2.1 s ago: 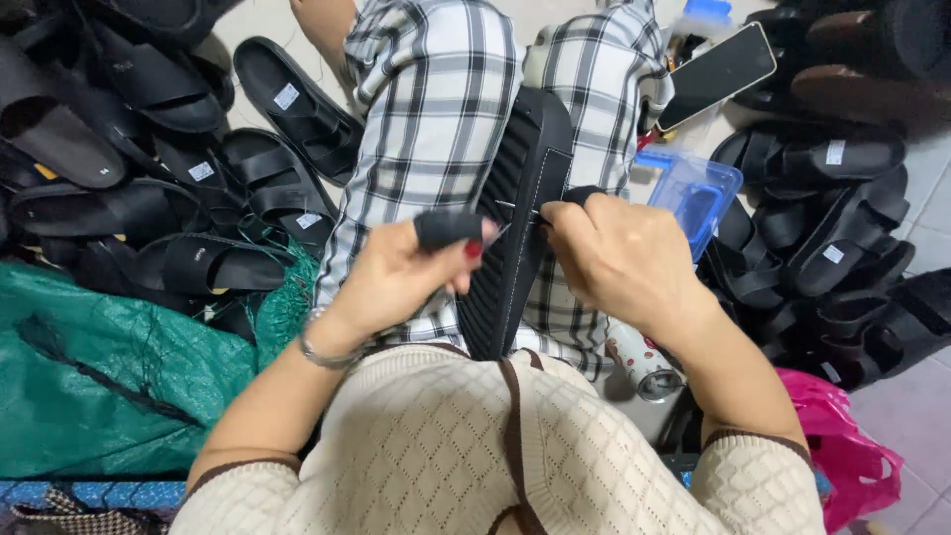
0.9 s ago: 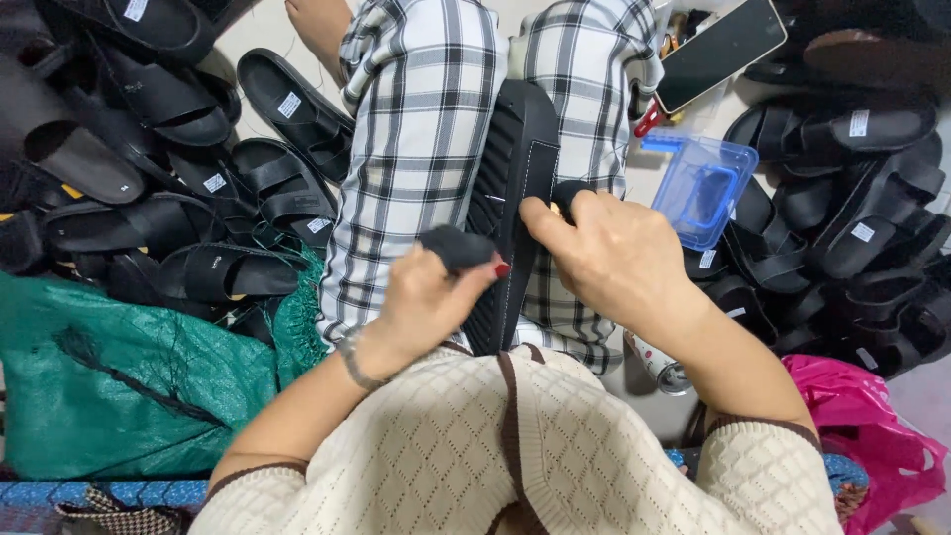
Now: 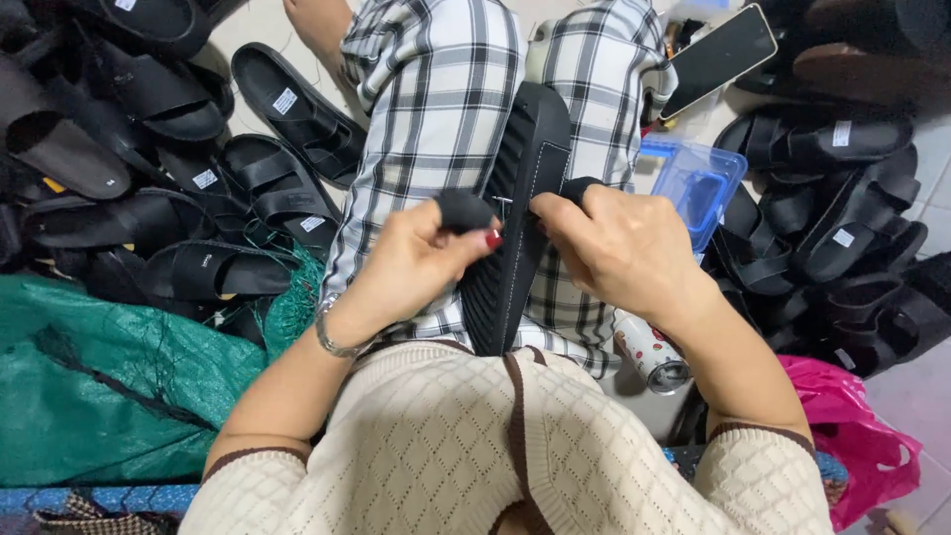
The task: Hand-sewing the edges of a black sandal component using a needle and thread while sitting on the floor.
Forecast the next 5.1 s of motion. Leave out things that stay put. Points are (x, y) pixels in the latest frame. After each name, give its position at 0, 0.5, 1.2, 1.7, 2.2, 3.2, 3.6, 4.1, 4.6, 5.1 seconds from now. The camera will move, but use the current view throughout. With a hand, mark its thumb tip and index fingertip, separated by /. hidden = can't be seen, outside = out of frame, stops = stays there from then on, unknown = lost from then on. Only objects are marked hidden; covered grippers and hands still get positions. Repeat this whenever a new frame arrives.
black sandal with ribbed sole: (516, 218) (516, 218) (518, 229) (514, 221) (514, 221) (509, 220) (521, 184) (505, 226) (510, 232) (506, 237)
wooden-handled sewing awl: (557, 213) (654, 251) (646, 198) (845, 211) (643, 238) (587, 171) (559, 161) (539, 161) (550, 189) (545, 169)
thin sewing thread: (501, 211) (497, 207) (541, 214) (487, 196) (493, 236) hidden hidden hidden hidden hidden
left hand: (494, 231)/(491, 210) (486, 245)/(457, 185) (523, 273)/(499, 188) (353, 198)/(332, 191) (472, 308)/(470, 296) (522, 341)/(466, 260) (518, 299)/(483, 272) (412, 376)/(382, 390) (442, 356)/(434, 349) (403, 309)/(380, 318)
right hand: (557, 223)/(543, 207) (595, 273)/(618, 214) (621, 187)/(616, 191) (802, 163)/(796, 162) (588, 240)/(582, 242) (530, 157)/(584, 125) (512, 155)/(576, 53) (512, 161)/(554, 67) (503, 183)/(567, 66) (493, 179)/(539, 72)

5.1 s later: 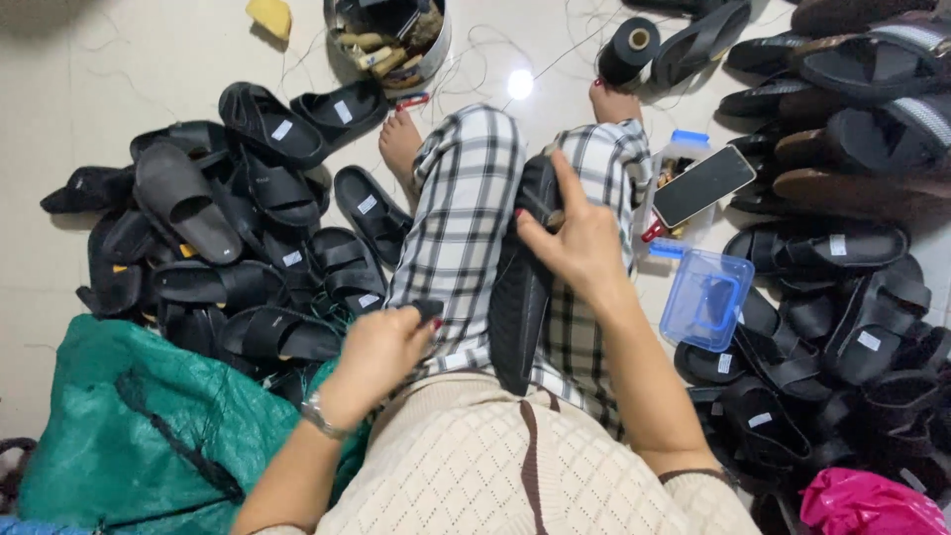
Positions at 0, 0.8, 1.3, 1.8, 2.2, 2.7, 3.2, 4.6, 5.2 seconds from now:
black sandal with ribbed sole: (525, 273) (522, 276) (531, 254) (532, 245) (532, 245) (524, 244) (524, 243) (538, 253) (537, 263)
wooden-handled sewing awl: (551, 218) (547, 232) (688, 229) (591, 244) (591, 243) (581, 232) (577, 225) (642, 272) (613, 238)
thin sewing thread: hidden hidden (520, 250) (518, 252) (518, 252) (518, 252) hidden (527, 243) (553, 252)
left hand: (439, 341)/(420, 349) (351, 269)/(322, 274) (442, 251)/(448, 231) (525, 285)/(531, 166) (526, 287)/(533, 171) (531, 287)/(531, 188) (532, 279)/(521, 186) (537, 273)/(506, 202) (561, 298)/(513, 272)
right hand: (515, 224)/(546, 157) (519, 230)/(549, 166) (651, 234)/(653, 196) (590, 262)/(561, 230) (594, 259)/(560, 226) (583, 253)/(551, 219) (554, 238)/(547, 215) (593, 286)/(608, 246) (580, 263)/(581, 258)

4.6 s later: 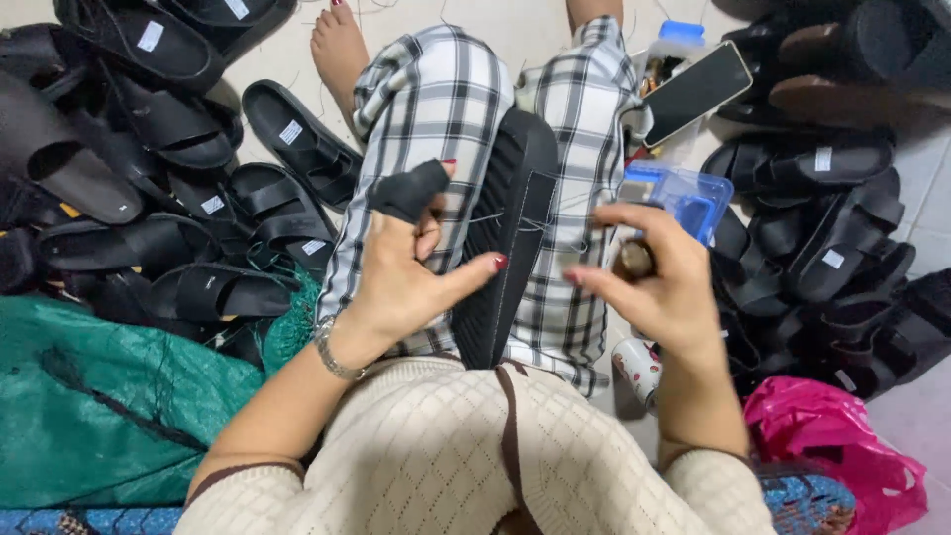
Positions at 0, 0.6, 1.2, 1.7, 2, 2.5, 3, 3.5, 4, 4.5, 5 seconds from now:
black sandal with ribbed sole: (505, 238) (504, 235) (501, 240) (501, 240) (501, 240) (501, 240) (504, 235) (497, 238) (501, 225) (500, 224) (493, 217)
wooden-handled sewing awl: (635, 259) (602, 222) (584, 237) (902, 252) (594, 246) (617, 197) (550, 176) (682, 212) (588, 217) (591, 216) (564, 212)
thin sewing thread: (490, 217) (523, 224) (489, 213) (487, 200) (484, 214) stops
left hand: (504, 263)/(460, 169) (534, 279)/(475, 245) (487, 252)/(472, 199) (282, 176)/(258, 170) (463, 261)/(426, 264) (467, 257)/(419, 269) (501, 333)/(465, 257) (308, 278)/(336, 250) (485, 270)/(496, 114) (495, 270)/(508, 117) (498, 265)/(501, 115)
right hand: (573, 273)/(593, 225) (559, 257)/(559, 246) (582, 222)/(565, 207) (870, 210)/(911, 187) (552, 248)/(556, 214) (580, 182)/(567, 195) (502, 166)/(562, 76) (626, 220)/(632, 180) (579, 233)/(541, 195) (586, 235)/(537, 190) (552, 228)/(532, 197)

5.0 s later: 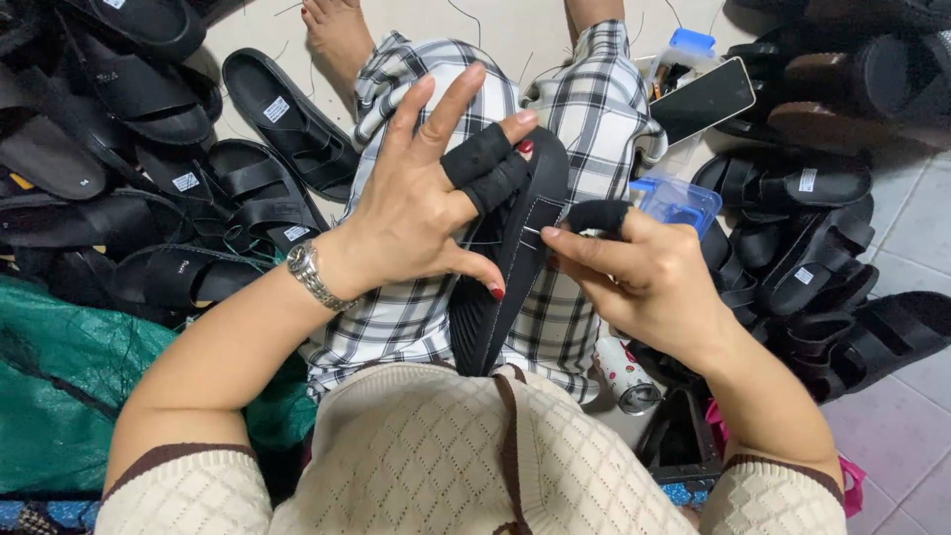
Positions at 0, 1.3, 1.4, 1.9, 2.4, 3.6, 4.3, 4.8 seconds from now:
black sandal with ribbed sole: (510, 253) (515, 272) (515, 272) (515, 272) (515, 258) stops
wooden-handled sewing awl: (580, 247) (578, 253) (629, 277) (613, 271) (665, 319) (586, 282) (647, 300) (669, 248)
thin sewing thread: (486, 242) (489, 249) (489, 225) (503, 230) (531, 245) (501, 234) (501, 243) (493, 251)
left hand: (515, 307)/(528, 151) (468, 257)/(486, 230) (470, 242)/(472, 219) (506, 288)/(502, 269) (516, 274)/(496, 239) (484, 254)/(483, 237) (464, 317)/(469, 281) (472, 306)/(416, 317)
right hand: (568, 265)/(551, 235) (517, 262)/(557, 228) (496, 248)/(535, 228) (628, 400)/(626, 358) (661, 329)/(631, 294) (554, 293)/(565, 279) (593, 290)/(590, 287) (626, 225)/(611, 239)

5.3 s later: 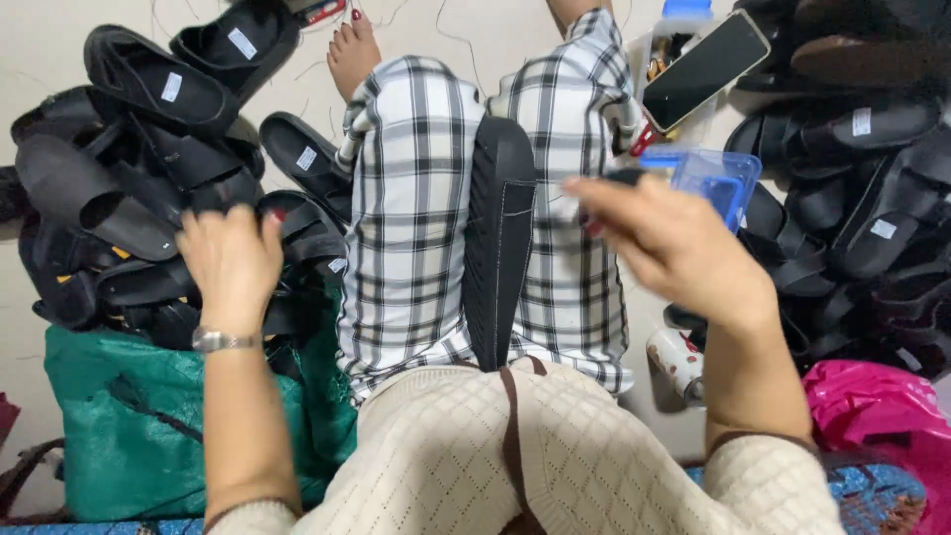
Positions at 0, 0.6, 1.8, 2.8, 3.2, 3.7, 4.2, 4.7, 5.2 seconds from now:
wooden-handled sewing awl: (609, 227) (583, 202) (553, 196) (602, 235) (649, 270) (652, 219) (641, 206) (574, 241) (789, 235)
thin sewing thread: (513, 213) (476, 221) (469, 228) (497, 226) (485, 225) (474, 218) (520, 212) (490, 203) (491, 201)
left hand: (289, 212)/(257, 234) (491, 266)/(485, 129) (448, 258)/(438, 244) (528, 262)/(475, 194) (511, 262)/(474, 195) (461, 240)/(421, 207) (530, 263)/(471, 171) (469, 233)/(443, 180) (286, 177)/(223, 125)
right hand: (606, 219)/(573, 180) (574, 216)/(530, 191) (543, 203)/(557, 207) (622, 253)/(561, 218) (605, 285)/(611, 222) (587, 234)/(625, 177) (602, 238)/(620, 181) (587, 212)/(579, 214) (732, 197)/(742, 154)

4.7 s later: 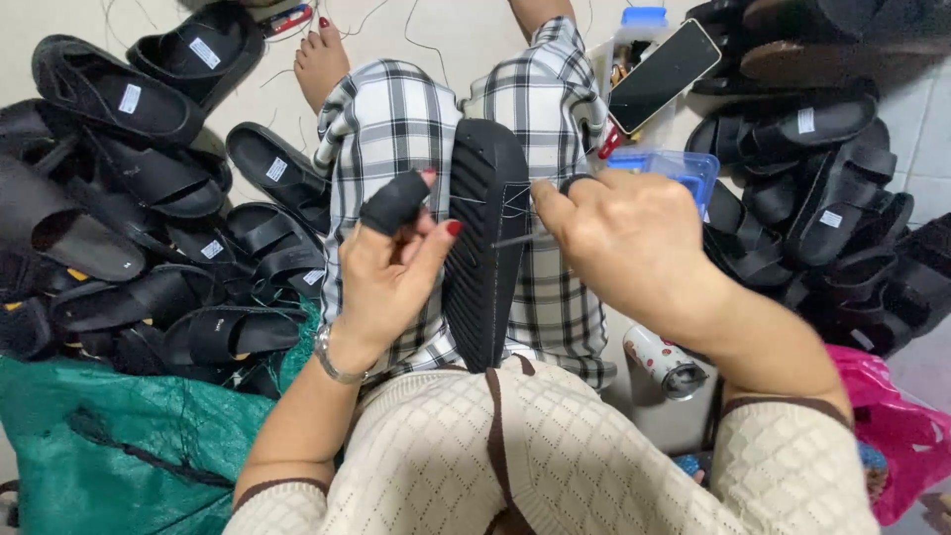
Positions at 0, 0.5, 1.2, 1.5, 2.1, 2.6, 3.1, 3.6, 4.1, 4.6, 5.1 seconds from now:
black sandal with ribbed sole: (486, 244) (486, 244) (486, 244) (486, 244) (473, 241) (476, 235) (480, 229) (479, 227) (477, 225) (476, 228) (478, 240)
wooden-handled sewing awl: (553, 233) (752, 217) (618, 178) (589, 165) (491, 188) (678, 201) (557, 188) (553, 181) (523, 179) (528, 180) (519, 174)
thin sewing thread: (470, 199) (471, 197) (462, 217) (496, 203) hidden hidden (492, 199) (492, 199) hidden hidden hidden
left hand: (450, 230)/(423, 177) (261, 179)/(194, 126) (457, 257)/(415, 267) (443, 319)/(415, 346) (490, 339)/(454, 328) (199, 254)/(172, 282) (463, 244)/(431, 137) (471, 242)/(435, 142) (471, 239)/(419, 165) (470, 236)/(409, 162) (453, 230)/(428, 173)
right hand: (564, 205)/(556, 207) (698, 184)/(705, 144) (583, 166)/(567, 188) (548, 137)/(545, 158) (445, 193)/(466, 110) (648, 201)/(639, 154) (549, 206)/(506, 176) (556, 203)/(503, 173) (530, 201)/(493, 170) (502, 191)/(485, 162) (513, 198)/(508, 178)

